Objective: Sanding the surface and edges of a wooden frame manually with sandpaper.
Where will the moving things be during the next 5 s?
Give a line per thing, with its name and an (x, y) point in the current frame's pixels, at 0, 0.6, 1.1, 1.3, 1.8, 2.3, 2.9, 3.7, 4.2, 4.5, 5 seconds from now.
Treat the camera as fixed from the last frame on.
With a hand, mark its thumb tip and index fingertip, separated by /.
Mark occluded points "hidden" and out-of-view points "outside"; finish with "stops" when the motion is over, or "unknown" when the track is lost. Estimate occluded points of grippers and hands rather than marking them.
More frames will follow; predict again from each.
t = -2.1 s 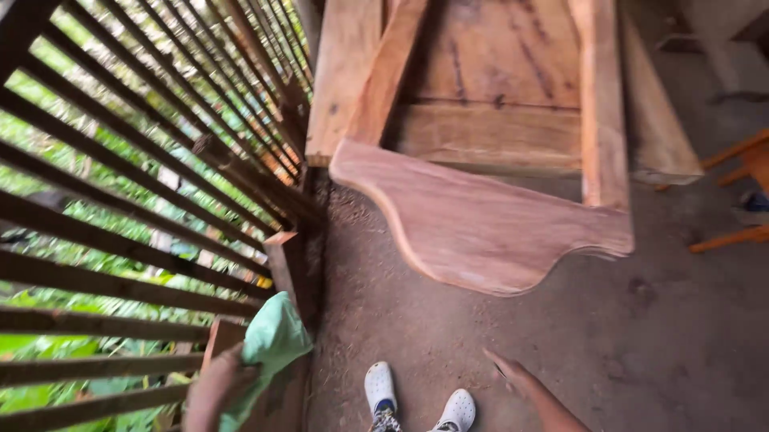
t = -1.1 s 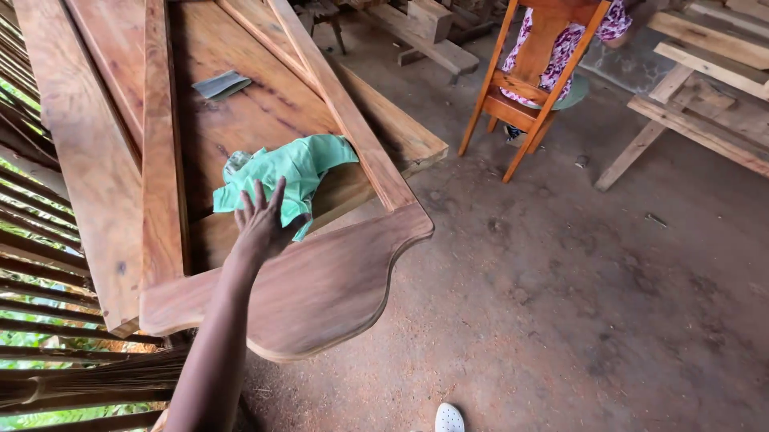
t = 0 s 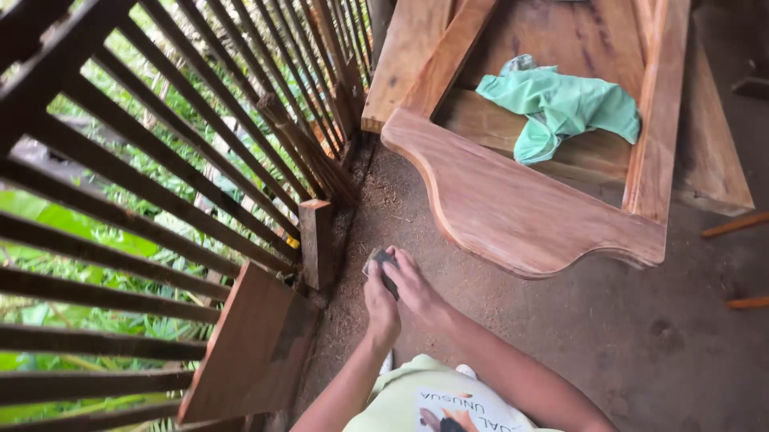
folded gray sandpaper: (382, 269) (420, 302) (458, 289) (456, 283) (423, 269) (403, 255) (422, 211) (422, 208) (411, 182) (414, 170) (417, 160)
left hand: (373, 261)/(383, 247) (400, 289)/(419, 276) (459, 267)/(436, 270) (462, 261)/(432, 257) (420, 248)/(408, 251) (403, 240)/(389, 236) (441, 203)/(410, 188) (428, 194)/(408, 187) (427, 175)/(410, 165) (427, 165)/(412, 154) (427, 154)/(413, 146)
right hand: (387, 262)/(380, 250) (482, 239)/(480, 200) (474, 235)/(466, 187) (513, 255)/(502, 206) (492, 252)/(498, 197) (425, 178)/(436, 134) (439, 130)/(445, 116) (438, 128)/(443, 116) (444, 127)/(448, 113) (448, 128)/(451, 117) (451, 128)/(455, 125)

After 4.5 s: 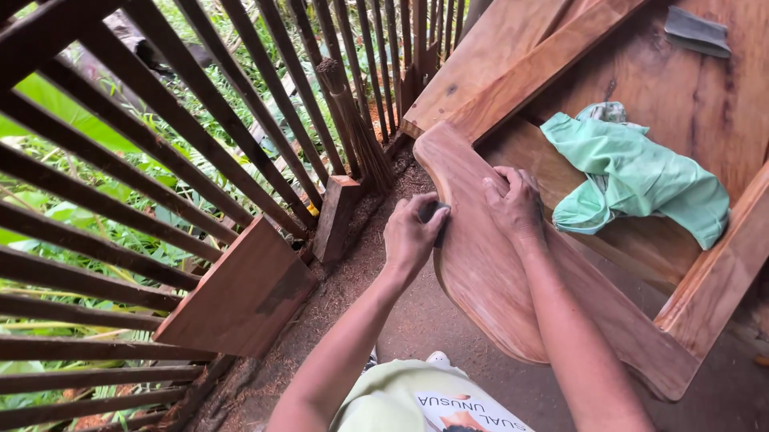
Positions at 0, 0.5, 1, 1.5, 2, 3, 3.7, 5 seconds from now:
folded gray sandpaper: (433, 216) (439, 209) (423, 227) (431, 212) (435, 205) (432, 203) (434, 221) (422, 197)
left hand: (448, 216)/(438, 199) (452, 207)/(441, 192) (445, 226)/(414, 197) (452, 210)/(444, 197) (452, 203)/(446, 191) (450, 198)/(441, 186) (452, 219)/(443, 205) (442, 191)/(421, 172)

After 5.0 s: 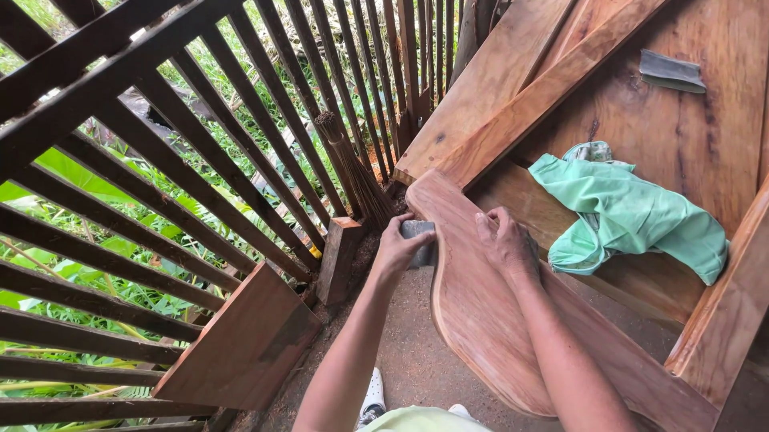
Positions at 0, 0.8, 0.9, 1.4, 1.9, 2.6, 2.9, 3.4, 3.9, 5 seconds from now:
folded gray sandpaper: (419, 241) (421, 290) (419, 303) (420, 301) (420, 307) (464, 396) (484, 409) outside outside hidden
left hand: (438, 234)/(417, 216) (447, 278)/(429, 270) (443, 289)/(425, 282) (437, 286)/(416, 280) (407, 290)/(411, 281) (459, 382)/(444, 347) (481, 393)/(461, 362) (481, 415)/(458, 385) outside/(488, 405) (510, 423)/(465, 380)
right hand: (480, 216)/(487, 223) (480, 215)/(488, 223) (480, 215)/(487, 223) (476, 216)/(483, 221) (454, 350)/(453, 287) (491, 329)/(488, 284) (515, 274)/(532, 255) (531, 295)/(538, 260) (505, 279)/(512, 274) (518, 258)/(529, 265)

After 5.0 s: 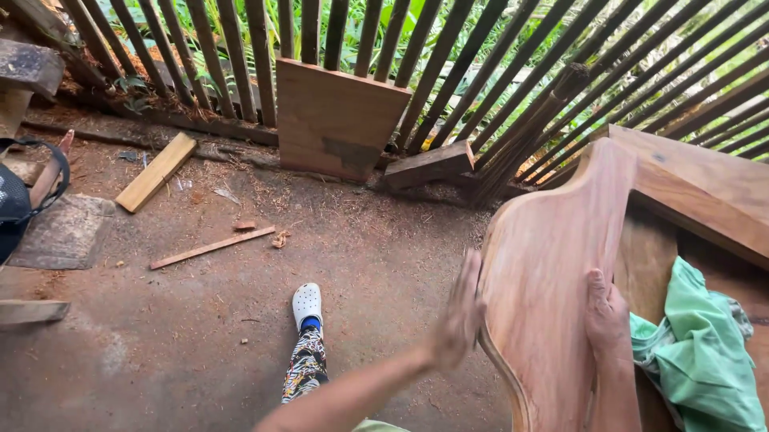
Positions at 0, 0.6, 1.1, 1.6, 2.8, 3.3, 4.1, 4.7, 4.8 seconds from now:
folded gray sandpaper: hidden hidden hidden hidden hidden (571, 184) (579, 181) (564, 187) (596, 177)
left hand: (485, 282)/(486, 240) (488, 247)/(488, 213) (513, 187)/(516, 173) (501, 224)/(495, 199) (567, 172)/(558, 205) (622, 171)/(585, 199) (628, 161)/(597, 183) (620, 176)/(580, 199) (635, 150)/(598, 171)
right hand: (595, 271)/(584, 293) (598, 280)/(586, 304) (596, 278)/(587, 303) (598, 277)/(589, 295) (640, 199)/(622, 234) (651, 198)/(628, 227) (648, 206)/(619, 236) stops

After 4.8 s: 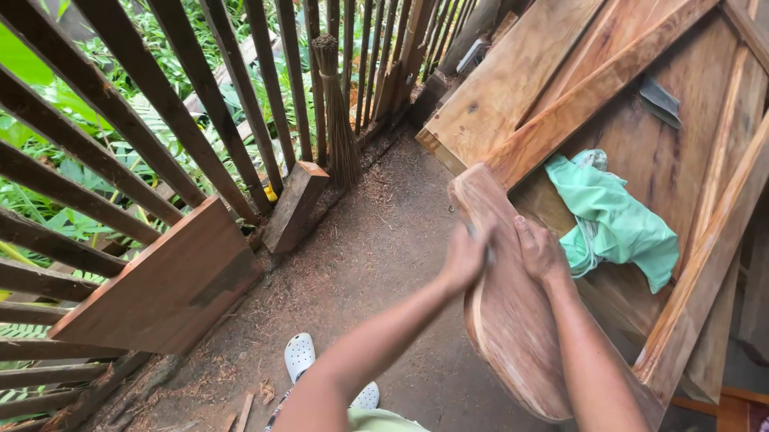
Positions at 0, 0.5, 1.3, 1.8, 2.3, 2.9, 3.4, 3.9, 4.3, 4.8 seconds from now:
folded gray sandpaper: (487, 250) (478, 287) (466, 210) (462, 315) (471, 291) (466, 322) (483, 356) (499, 389) (512, 416) (507, 402)
left hand: (497, 219)/(476, 230) (510, 274)/(489, 281) (471, 175)/(457, 179) (486, 276)/(493, 286) (509, 277)/(496, 286) (505, 308)/(472, 284) (477, 284)/(448, 260) (469, 305)/(447, 280) (522, 396)/(490, 360) (525, 383)/(485, 349)
right hand: (518, 218)/(514, 236) (520, 220)/(514, 238) (517, 218)/(511, 234) (519, 219)/(511, 234) (521, 219)/(514, 233) (514, 222)/(510, 239) (495, 219)/(502, 230) (494, 219)/(503, 230) (496, 218)/(506, 229) (503, 213)/(505, 225)

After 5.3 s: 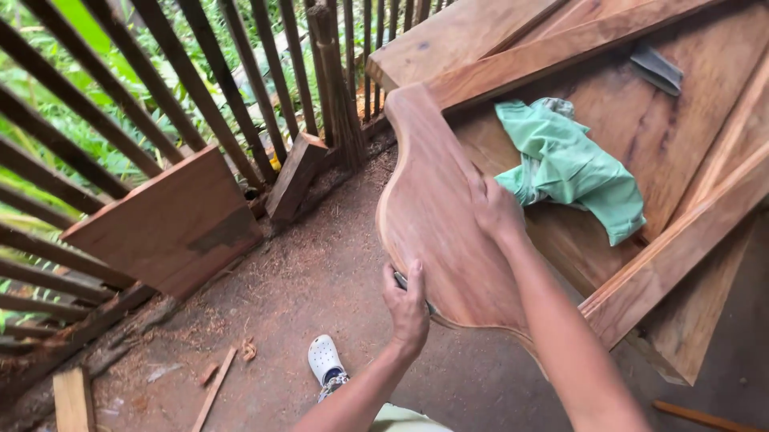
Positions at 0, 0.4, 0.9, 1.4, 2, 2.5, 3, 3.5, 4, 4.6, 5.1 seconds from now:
folded gray sandpaper: (407, 288) (401, 269) (427, 325) hidden hidden (460, 332) (499, 348) (416, 297) (427, 297) (516, 418) (553, 426)
left hand: (424, 256)/(414, 253) (429, 246)/(397, 232) (443, 297)/(408, 280) (400, 270)/(397, 254) (427, 269)/(399, 262) (454, 302)/(432, 295) (478, 319)/(462, 305) (426, 276)/(402, 266) (430, 278)/(419, 273) (539, 375)/(528, 367) (574, 389)/(553, 377)
right hand: (472, 175)/(478, 196) (504, 227)/(510, 261) (495, 231)/(506, 262) (495, 230)/(499, 254) (498, 231)/(497, 251) (502, 231)/(498, 245) (501, 231)/(497, 241) (498, 226)/(495, 236) (492, 220)/(492, 228) (485, 218)/(488, 228) (480, 221)/(487, 229)

